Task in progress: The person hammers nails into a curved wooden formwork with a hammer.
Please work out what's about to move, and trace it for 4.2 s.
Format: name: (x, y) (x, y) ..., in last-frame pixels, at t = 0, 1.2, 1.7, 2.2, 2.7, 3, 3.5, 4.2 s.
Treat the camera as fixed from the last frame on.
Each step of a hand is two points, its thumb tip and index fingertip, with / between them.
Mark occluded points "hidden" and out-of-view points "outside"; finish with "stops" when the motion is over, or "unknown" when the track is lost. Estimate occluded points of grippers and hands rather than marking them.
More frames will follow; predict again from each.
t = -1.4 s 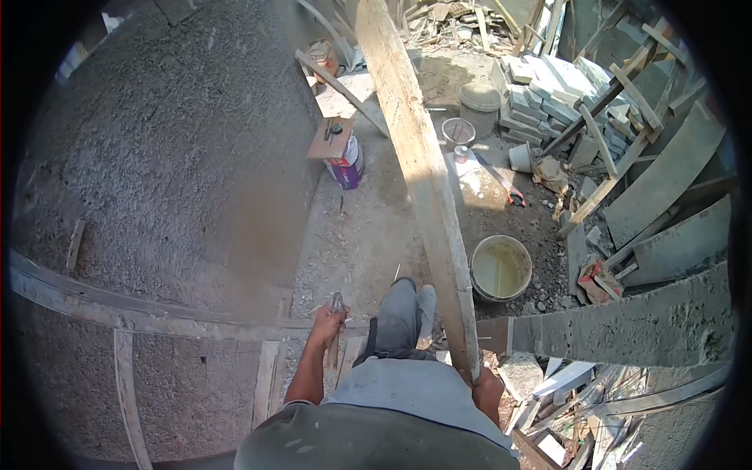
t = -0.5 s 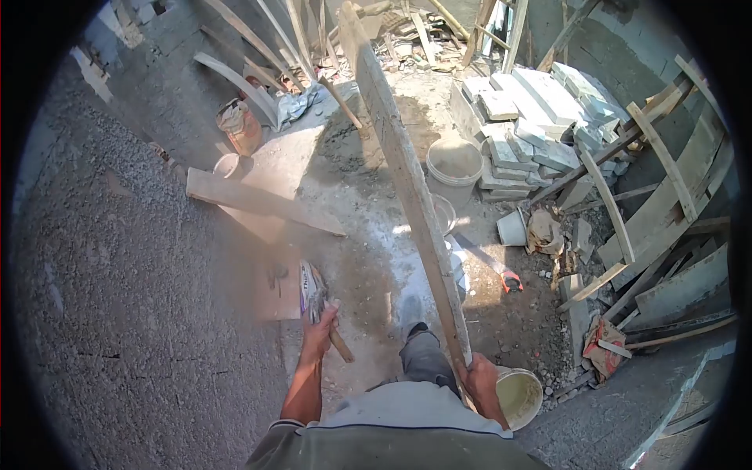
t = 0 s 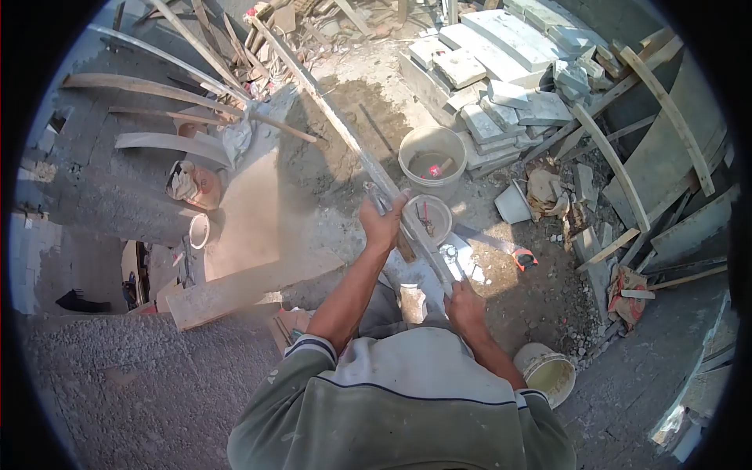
long wooden plank: (374, 170) (422, 176) (422, 176) (422, 145) (424, 148) (424, 159) stops
claw hammer: (390, 223) (395, 190) (427, 174) (398, 124) (396, 126) (395, 123) (402, 125) (403, 129)
left hand: (407, 197)/(388, 199) (403, 170)/(399, 177) (399, 162)/(394, 165) (411, 135)/(409, 139) (414, 132)/(414, 135) (413, 154)/(411, 154) (413, 149)/(412, 151) (413, 138)/(413, 139)
right hand: (446, 299)/(454, 289) (387, 207)/(406, 202) (421, 179)/(431, 179) (398, 127)/(406, 117) (401, 129)/(407, 122) (402, 125)/(409, 120) (405, 132)/(413, 124) (415, 127)/(415, 118)

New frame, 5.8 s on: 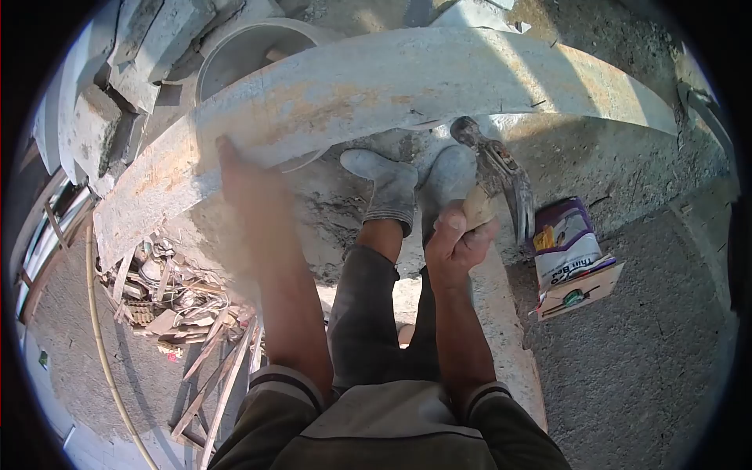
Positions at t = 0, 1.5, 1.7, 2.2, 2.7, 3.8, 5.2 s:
long wooden plank: (323, 100) (366, 80) (380, 77) (384, 80) (393, 78) (401, 80) (386, 43)
claw hammer: (484, 194) (560, 161) (514, 130) (521, 150) (605, 85) (540, 70) (492, 128)
left hand: (240, 142)/(228, 133) (242, 143)/(245, 132) (246, 144)/(252, 130) (240, 149)/(243, 136) (246, 144)/(246, 138) (248, 145)/(243, 133) (233, 71)/(200, 83)
right hand: (452, 205)/(460, 203) (550, 189)/(548, 191) (544, 158)/(547, 165) (521, 160)/(524, 166) (612, 103)/(608, 109) (563, 85)/(567, 98) (512, 128)/(518, 130)

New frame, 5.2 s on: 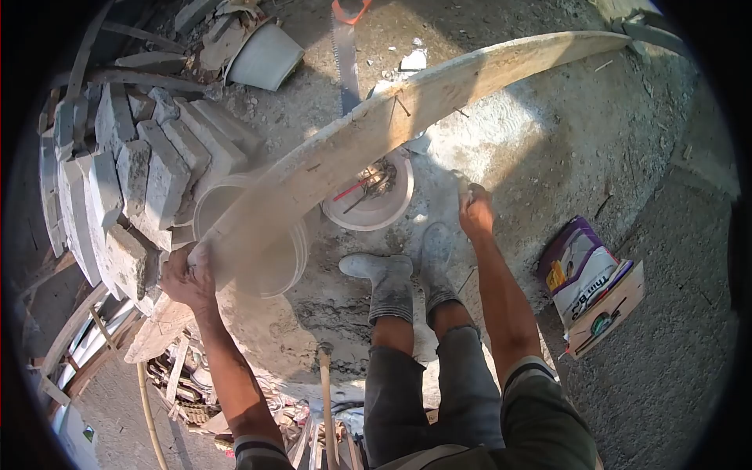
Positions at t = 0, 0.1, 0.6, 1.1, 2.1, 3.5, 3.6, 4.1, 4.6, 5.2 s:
long wooden plank: (323, 162) (323, 163) (327, 173) (324, 175) (342, 194) (337, 216) stops
claw hammer: (465, 190) (440, 209) stops
left hand: (202, 238)/(188, 245) (218, 242)/(194, 255) (225, 247)/(196, 259) (228, 245)/(192, 255) (230, 244)/(202, 258) (396, 191)/(373, 154) unknown
right hand: (462, 190)/(473, 188) (456, 158)/(464, 153) (405, 128)/(417, 145) (460, 109)/(467, 111) (471, 133)/(480, 138) (443, 153)/(455, 154) (450, 164)/(462, 166) (471, 117)/(489, 129) (332, 287)/(338, 273) (285, 211)/(304, 203)

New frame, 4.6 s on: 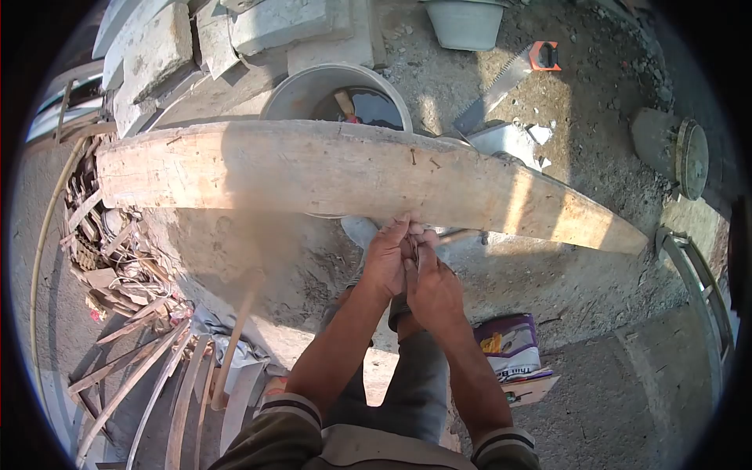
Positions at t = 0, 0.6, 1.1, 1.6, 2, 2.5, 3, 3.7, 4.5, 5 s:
claw hammer: (461, 236) (461, 236) (461, 236) (458, 238) (455, 239) (452, 240) (500, 277) (408, 199) (450, 202) (460, 204)
left hand: (401, 211)/(418, 215) (363, 158)/(345, 130) (375, 175)/(361, 136) (381, 177)/(365, 140) (378, 182)/(367, 144) (378, 168)/(371, 140) (414, 182)/(389, 146) (420, 187)/(397, 149) (419, 185)/(393, 148) (426, 191)/(399, 151)
right hand: (413, 262)/(422, 252) (420, 164)/(437, 173) (411, 155)/(423, 176) (421, 167)/(424, 192) (444, 237)/(441, 246) (453, 230)/(462, 240) (485, 287)/(482, 286) (419, 228)/(425, 231) (464, 244)/(477, 233) (472, 245)/(484, 237)

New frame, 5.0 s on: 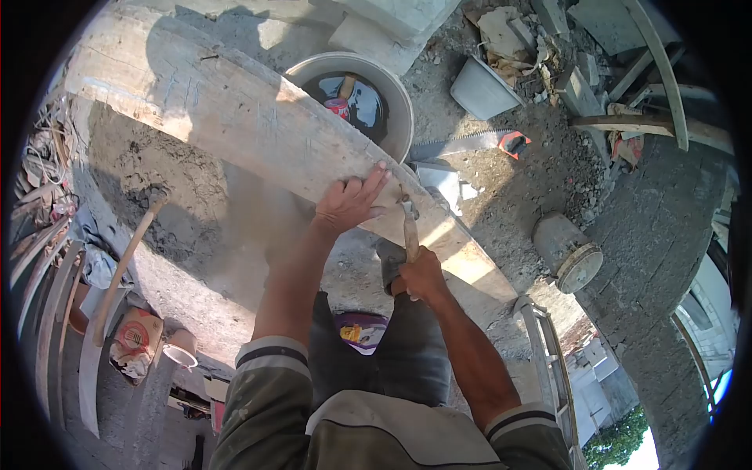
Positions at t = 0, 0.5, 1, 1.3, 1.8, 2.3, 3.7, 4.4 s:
long wooden plank: (320, 159) (320, 159) (320, 159) (320, 159) (281, 111) (288, 96) (306, 127) (304, 123)
claw hammer: (410, 235) (412, 244) (406, 241) (345, 167) (193, 75) (153, 68) (250, 88) (318, 96)
left hand: (382, 208)/(386, 171) (380, 208)/(380, 189) (324, 235)/(316, 236) (243, 125)/(193, 150) (249, 106)/(255, 97) (252, 111)/(250, 98) (230, 119)/(235, 112) (210, 119)/(207, 128)
right hand: (403, 265)/(410, 261) (412, 282)/(418, 272) (402, 270)/(410, 262) (346, 203)/(365, 169) (237, 73)/(270, 60) (196, 53)/(227, 39) (271, 124)/(307, 98) (323, 141)/(351, 128)

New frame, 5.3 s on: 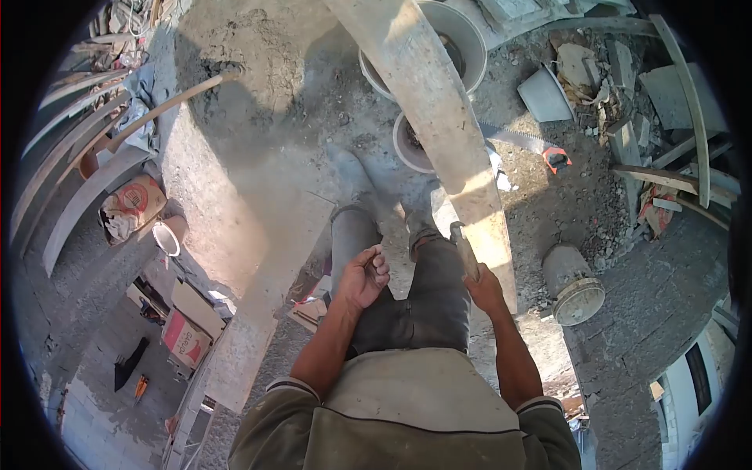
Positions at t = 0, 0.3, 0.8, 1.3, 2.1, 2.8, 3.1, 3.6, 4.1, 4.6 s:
claw hammer: (466, 255) (463, 273) (415, 262) (384, 198) (328, 177) (328, 177) (328, 177) hidden hidden hidden
short wide wooden board: (264, 300) (264, 300) (264, 300) (264, 300) (267, 309) (206, 277) (204, 251) (133, 162) (214, 89) (233, 73)
left hand: (372, 247)/(379, 247) (391, 284)/(395, 284) (360, 305)/(363, 304) (364, 321)/(372, 329) (258, 336)/(266, 334) (225, 344)/(226, 331) (220, 320)/(222, 305) (133, 322)/(134, 296) (151, 158)/(169, 151) (159, 129)/(170, 124)
right hand: (464, 276)/(475, 269) (460, 288)/(473, 286) (413, 276)/(427, 270) (388, 220)/(395, 203) (474, 261)/(483, 256) (467, 277)/(477, 270) (450, 274)/(459, 269) (326, 250)/(360, 161) (228, 236)/(275, 195) (235, 239)/(270, 220)

